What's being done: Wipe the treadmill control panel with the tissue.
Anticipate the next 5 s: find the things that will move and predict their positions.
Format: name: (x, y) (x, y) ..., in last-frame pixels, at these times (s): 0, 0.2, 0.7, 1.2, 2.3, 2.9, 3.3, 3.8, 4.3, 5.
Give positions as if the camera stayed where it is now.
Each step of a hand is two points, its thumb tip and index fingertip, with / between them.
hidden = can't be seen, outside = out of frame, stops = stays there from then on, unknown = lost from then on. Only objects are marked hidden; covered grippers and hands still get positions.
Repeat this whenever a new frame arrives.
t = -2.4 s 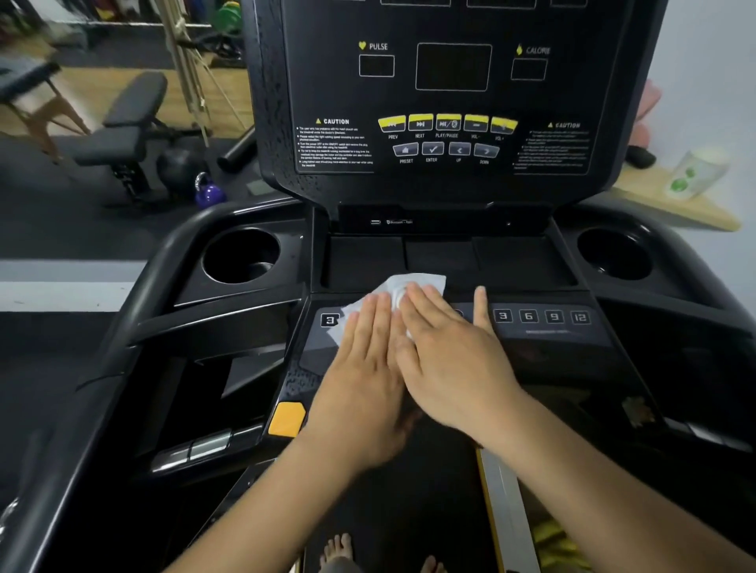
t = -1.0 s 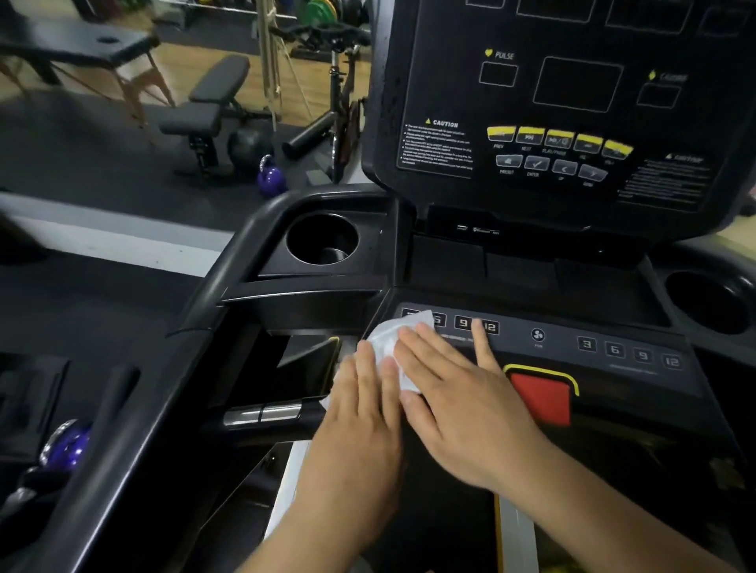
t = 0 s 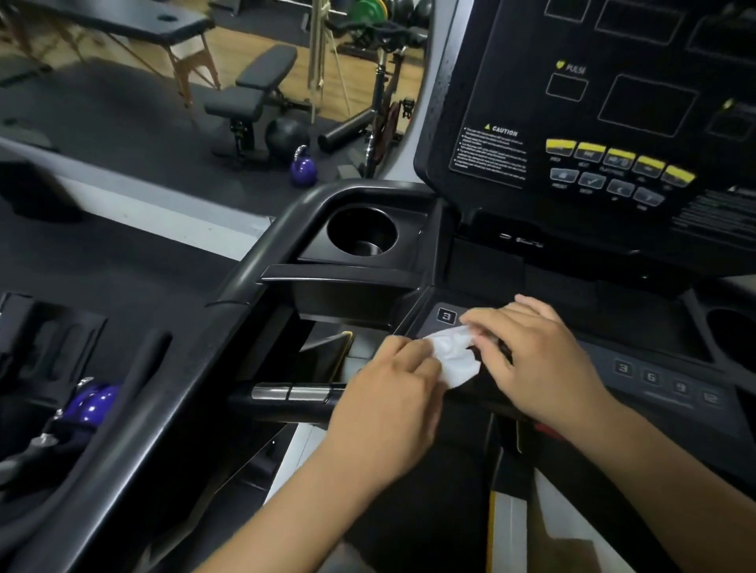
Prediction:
white tissue: (449, 354) (464, 339) (487, 367) (471, 348) (457, 313) (453, 359) (427, 359) (395, 378) (403, 356) (520, 353)
left hand: (440, 383)/(431, 386) (451, 390)/(453, 358) (473, 363)/(487, 314) (444, 322)/(449, 299) (472, 400)/(450, 321) (462, 457)/(438, 379) (427, 427)/(402, 384) (396, 466)/(380, 401) (418, 455)/(394, 379) (521, 446)/(528, 366)
right hand: (483, 336)/(466, 320) (477, 364)/(465, 344) (507, 333)/(490, 324) (488, 335)/(495, 322) (466, 394)/(459, 326) (474, 464)/(459, 387) (442, 452)/(432, 385) (403, 463)/(408, 396) (408, 424)/(415, 367) (511, 412)/(518, 368)

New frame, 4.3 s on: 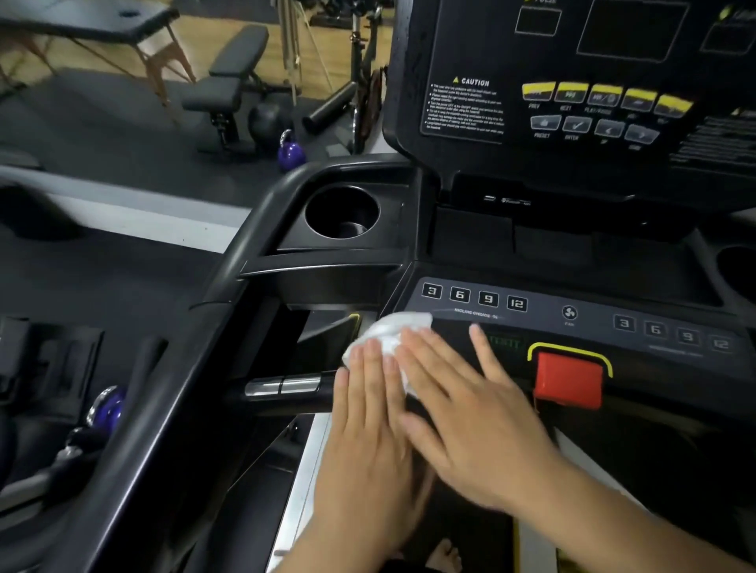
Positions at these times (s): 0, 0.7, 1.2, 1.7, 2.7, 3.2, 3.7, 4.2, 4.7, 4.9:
white tissue: (390, 338) (511, 320) (578, 306) (644, 301) (726, 368) outside outside outside (755, 428) (751, 366)
left hand: (417, 435)/(383, 362) (522, 415)/(519, 334) (578, 420)/(593, 316) (631, 408)/(653, 307) (701, 496)/(742, 383) (715, 498)/outside outside outside (678, 494)/(710, 413) (709, 456)/(750, 370)
right hand: (399, 407)/(404, 347) (505, 384)/(511, 336) (583, 356)/(574, 319) (652, 340)/(636, 313) (724, 414)/(705, 380) (750, 394)/(741, 360) outside/(755, 375) outside (747, 473)/outside (745, 412)/(750, 370)

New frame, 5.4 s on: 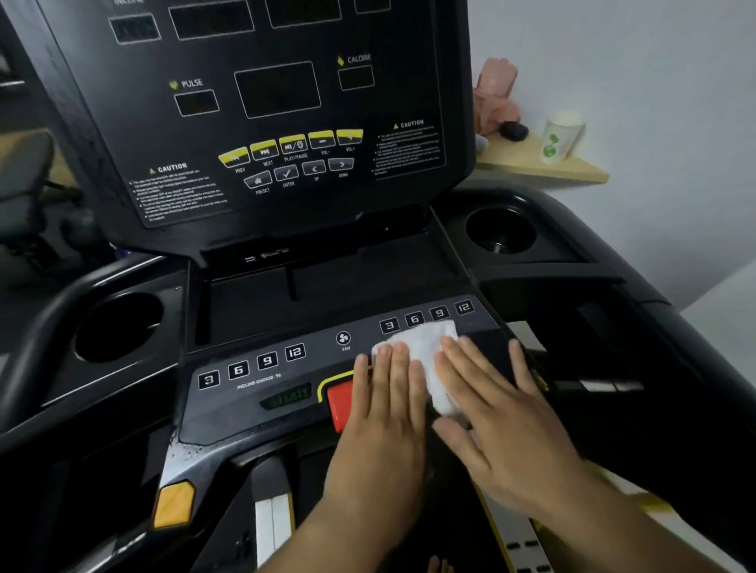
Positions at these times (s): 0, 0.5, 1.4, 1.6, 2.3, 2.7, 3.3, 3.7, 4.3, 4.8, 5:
white tissue: (425, 354) (465, 355) (542, 370) (550, 382) (430, 327) (358, 330) (224, 354) (180, 358) (221, 359) (337, 315) (426, 305)
left hand: (437, 446)/(409, 352) (453, 439)/(440, 345) (518, 449)/(541, 369) (535, 471)/(548, 393) (441, 449)/(421, 347) (388, 437)/(347, 345) (290, 440)/(233, 373) (240, 421)/(196, 354) (261, 449)/(232, 379) (397, 408)/(341, 312) (486, 413)/(435, 310)
right hand: (437, 407)/(439, 352) (493, 386)/(483, 349) (549, 442)/(539, 394) (561, 461)/(555, 399) (451, 394)/(436, 336) (388, 383)/(369, 337) (247, 415)/(236, 365) (214, 383)/(185, 343) (238, 414)/(226, 361) (360, 348)/(347, 307) (447, 334)/(435, 299)

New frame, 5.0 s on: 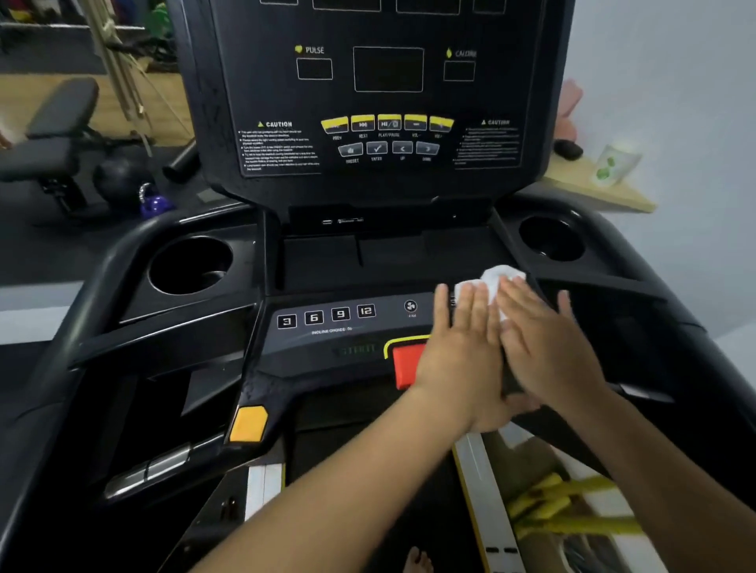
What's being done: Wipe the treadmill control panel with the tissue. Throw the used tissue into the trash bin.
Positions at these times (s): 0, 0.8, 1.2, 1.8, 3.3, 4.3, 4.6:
white tissue: (491, 288) (348, 293) (259, 387) (439, 291) (336, 359) hidden hidden
left hand: (538, 392)/(499, 295) (372, 364)/(338, 295) (288, 471)/(264, 388) (470, 362)/(441, 283) (306, 412)/(323, 381) unknown
right hand: (510, 317)/(496, 286) (362, 334)/(352, 291) (295, 440)/(271, 395) (461, 328)/(447, 296) (331, 404)/(330, 370) unknown

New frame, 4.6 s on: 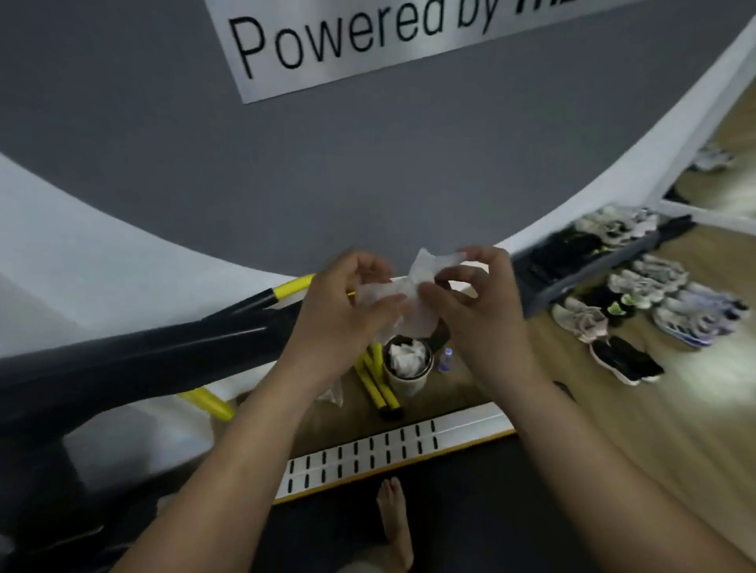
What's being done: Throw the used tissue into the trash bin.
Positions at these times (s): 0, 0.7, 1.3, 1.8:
white tissue: (409, 295) (435, 218) (463, 238) (423, 321)
left hand: (407, 298)/(396, 279) (426, 204)/(421, 206) (459, 238)/(456, 231) (419, 322)/(419, 320)
right hand: (423, 284)/(453, 258) (444, 198)/(436, 208) (466, 236)/(473, 231) (426, 322)/(428, 320)

